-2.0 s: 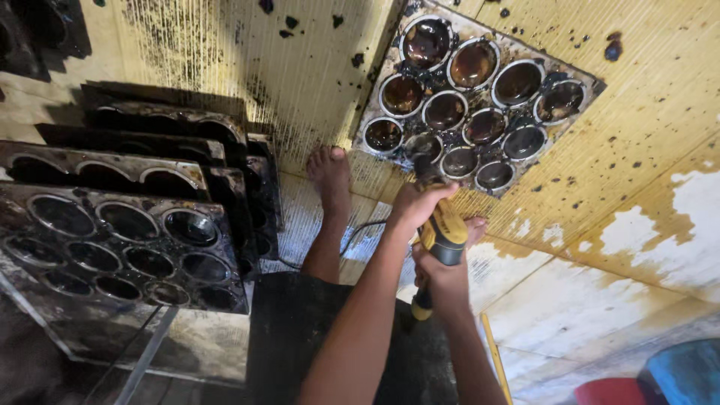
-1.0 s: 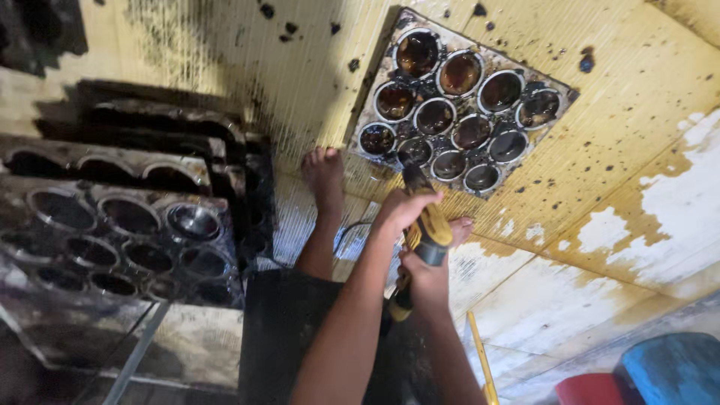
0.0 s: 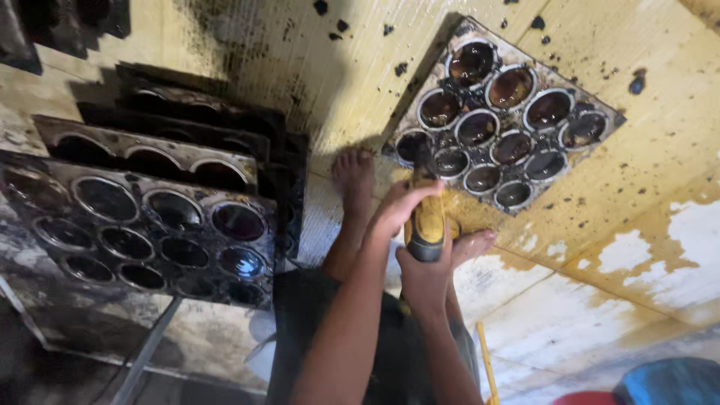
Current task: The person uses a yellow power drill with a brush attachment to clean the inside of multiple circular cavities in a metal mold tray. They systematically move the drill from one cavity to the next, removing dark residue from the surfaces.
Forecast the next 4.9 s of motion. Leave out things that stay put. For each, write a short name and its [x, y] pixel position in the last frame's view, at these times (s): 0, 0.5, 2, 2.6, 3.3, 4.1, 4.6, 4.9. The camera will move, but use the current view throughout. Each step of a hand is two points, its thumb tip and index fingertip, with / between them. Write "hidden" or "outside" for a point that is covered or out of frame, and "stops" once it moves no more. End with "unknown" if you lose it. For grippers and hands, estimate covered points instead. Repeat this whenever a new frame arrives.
yellow power drill: [426, 219] [423, 221] [440, 209] [455, 175] [460, 179] [484, 211] [497, 202] [503, 197]
left hand: [437, 184]/[435, 186] [432, 184]/[431, 189] [448, 178]/[435, 190] [460, 133]/[457, 144] [463, 134]/[460, 144] [496, 176]/[488, 180] [509, 165]/[506, 169] [515, 162]/[503, 170]
right hand: [404, 247]/[454, 217] [402, 250]/[474, 207] [419, 245]/[442, 225] [423, 208]/[446, 187] [434, 213]/[453, 188] [451, 243]/[473, 223] [468, 233]/[492, 211] [476, 227]/[489, 216]

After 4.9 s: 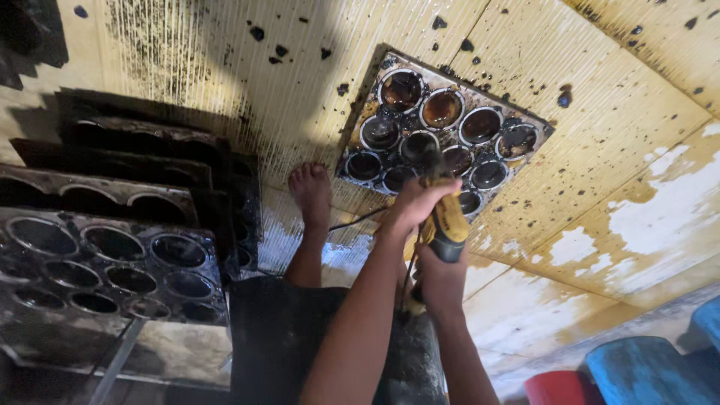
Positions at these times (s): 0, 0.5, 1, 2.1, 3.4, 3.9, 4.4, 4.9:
yellow power drill: [447, 219] [445, 229] [444, 224] [406, 223] [481, 244] [483, 231] [482, 245] [476, 243]
left hand: [456, 188]/[448, 194] [454, 188]/[452, 191] [453, 190]/[448, 193] [415, 191]/[411, 197] [491, 213]/[479, 212] [488, 203]/[482, 206] [494, 215]/[484, 215] [487, 213]/[467, 213]
right hand: [424, 249]/[436, 237] [424, 257]/[434, 244] [417, 257]/[425, 246] [376, 249]/[392, 238] [463, 272]/[462, 267] [462, 268]/[465, 264] [458, 273]/[458, 268] [456, 267]/[455, 263]

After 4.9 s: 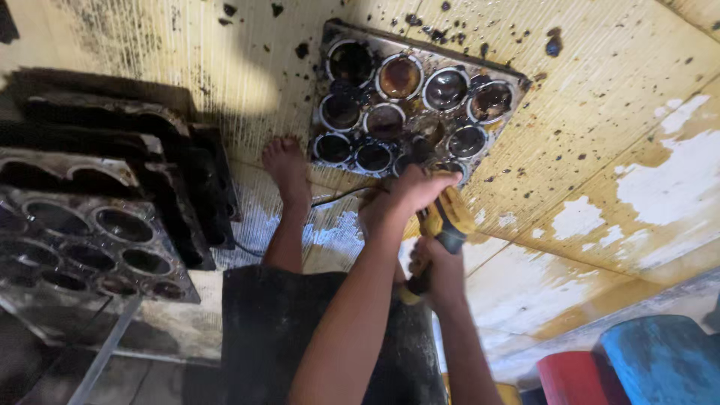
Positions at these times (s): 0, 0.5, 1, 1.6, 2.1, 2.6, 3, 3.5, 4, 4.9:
yellow power drill: [448, 214] [481, 235] [488, 219] [492, 218] [501, 226] [515, 183] [522, 175] [531, 169] [518, 177] [522, 188]
left hand: [460, 180]/[443, 182] [492, 202]/[476, 204] [503, 190]/[489, 195] [499, 185]/[489, 190] [508, 185]/[491, 190] [523, 149]/[506, 156] [528, 141]/[508, 149] [536, 133]/[519, 145] [525, 143]/[511, 149] [532, 146]/[516, 150]
right hand: [423, 239]/[424, 235] [458, 266]/[457, 262] [469, 250]/[467, 246] [470, 249]/[473, 243] [479, 254]/[473, 249] [487, 217]/[484, 219] [499, 207]/[494, 209] [511, 205]/[507, 207] [498, 207]/[499, 205] [505, 208]/[498, 207]

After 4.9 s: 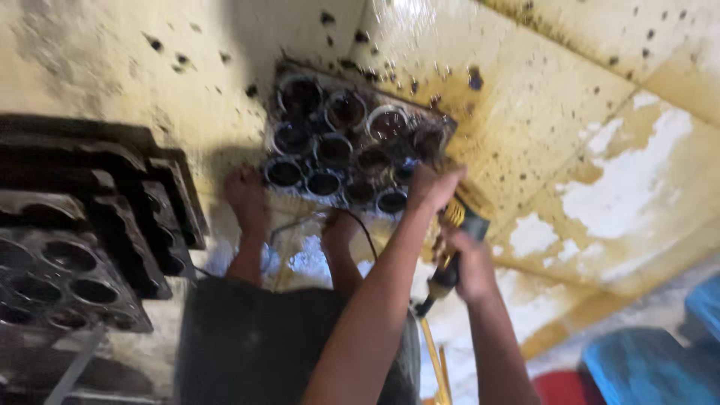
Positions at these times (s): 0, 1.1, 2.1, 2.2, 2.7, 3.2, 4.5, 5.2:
yellow power drill: [461, 211] [437, 236] [432, 212] [437, 202] [431, 204] [382, 199] [371, 191] [331, 207]
left hand: [467, 171]/[456, 176] [451, 195]/[439, 195] [434, 164]/[429, 170] [436, 163]/[432, 171] [435, 168]/[428, 179] [380, 162]/[383, 166] [381, 151]/[382, 160] [335, 164]/[343, 169]
right hand: [443, 233]/[439, 231] [412, 258]/[415, 250] [405, 238]/[411, 232] [407, 238]/[416, 231] [398, 236]/[406, 228] [355, 236]/[368, 225] [341, 225]/[349, 219] [300, 240]/[320, 227]

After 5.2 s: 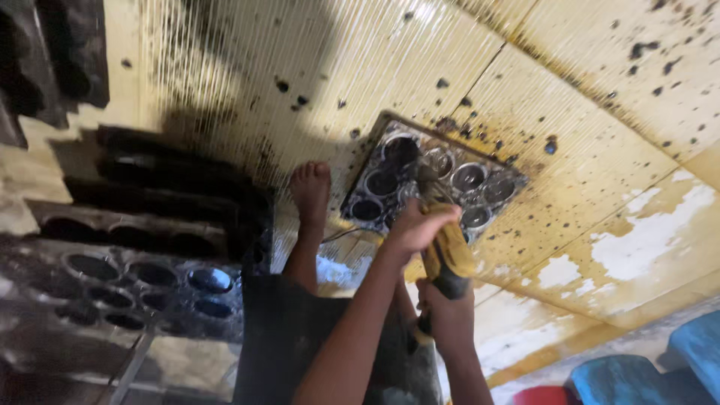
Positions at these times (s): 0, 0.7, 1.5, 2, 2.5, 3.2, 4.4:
yellow power drill: [447, 253] [425, 223] [420, 208] [456, 265] [496, 308] [519, 344] [475, 303]
metal twelve-cavity mold tray: [126, 290] [126, 290] [126, 290] [136, 224] [160, 274] [435, 208] [460, 201]
left hand: [454, 216]/[451, 218] [424, 186]/[423, 193] [413, 178]/[411, 189] [157, 265]/[138, 270] [146, 347]/[142, 349] [395, 241]/[401, 243] [482, 273]/[466, 275]
right hand: [425, 280]/[437, 269] [395, 256]/[400, 250] [399, 260]/[400, 255] [463, 291]/[449, 267] [516, 332]/[482, 297] [515, 380]/[502, 348] [463, 332]/[471, 318]

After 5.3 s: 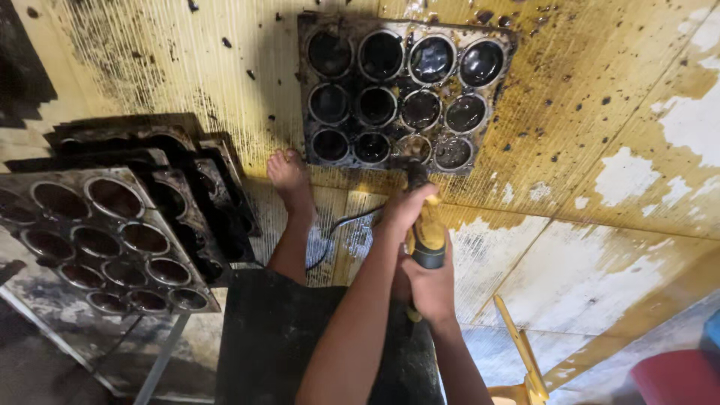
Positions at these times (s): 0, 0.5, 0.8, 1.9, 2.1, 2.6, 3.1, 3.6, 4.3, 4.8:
yellow power drill: [428, 228] [434, 221] [416, 236] [355, 225] [355, 218] [352, 211] [369, 168] [367, 162] [406, 183] [403, 183]
left hand: [437, 185]/[430, 188] [440, 180]/[428, 184] [418, 186]/[416, 191] [358, 185]/[364, 197] [357, 175]/[360, 188] [357, 168]/[362, 185] [371, 116]/[372, 138] [368, 116]/[371, 137] [411, 133]/[407, 149] [404, 136]/[407, 151]
right hand: [402, 255]/[428, 218] [416, 252]/[442, 223] [398, 268]/[422, 224] [336, 263]/[353, 227] [331, 244]/[354, 209] [325, 240]/[350, 200] [336, 197]/[358, 163] [335, 193]/[367, 155] [383, 215]/[395, 203] [383, 216]/[412, 181]

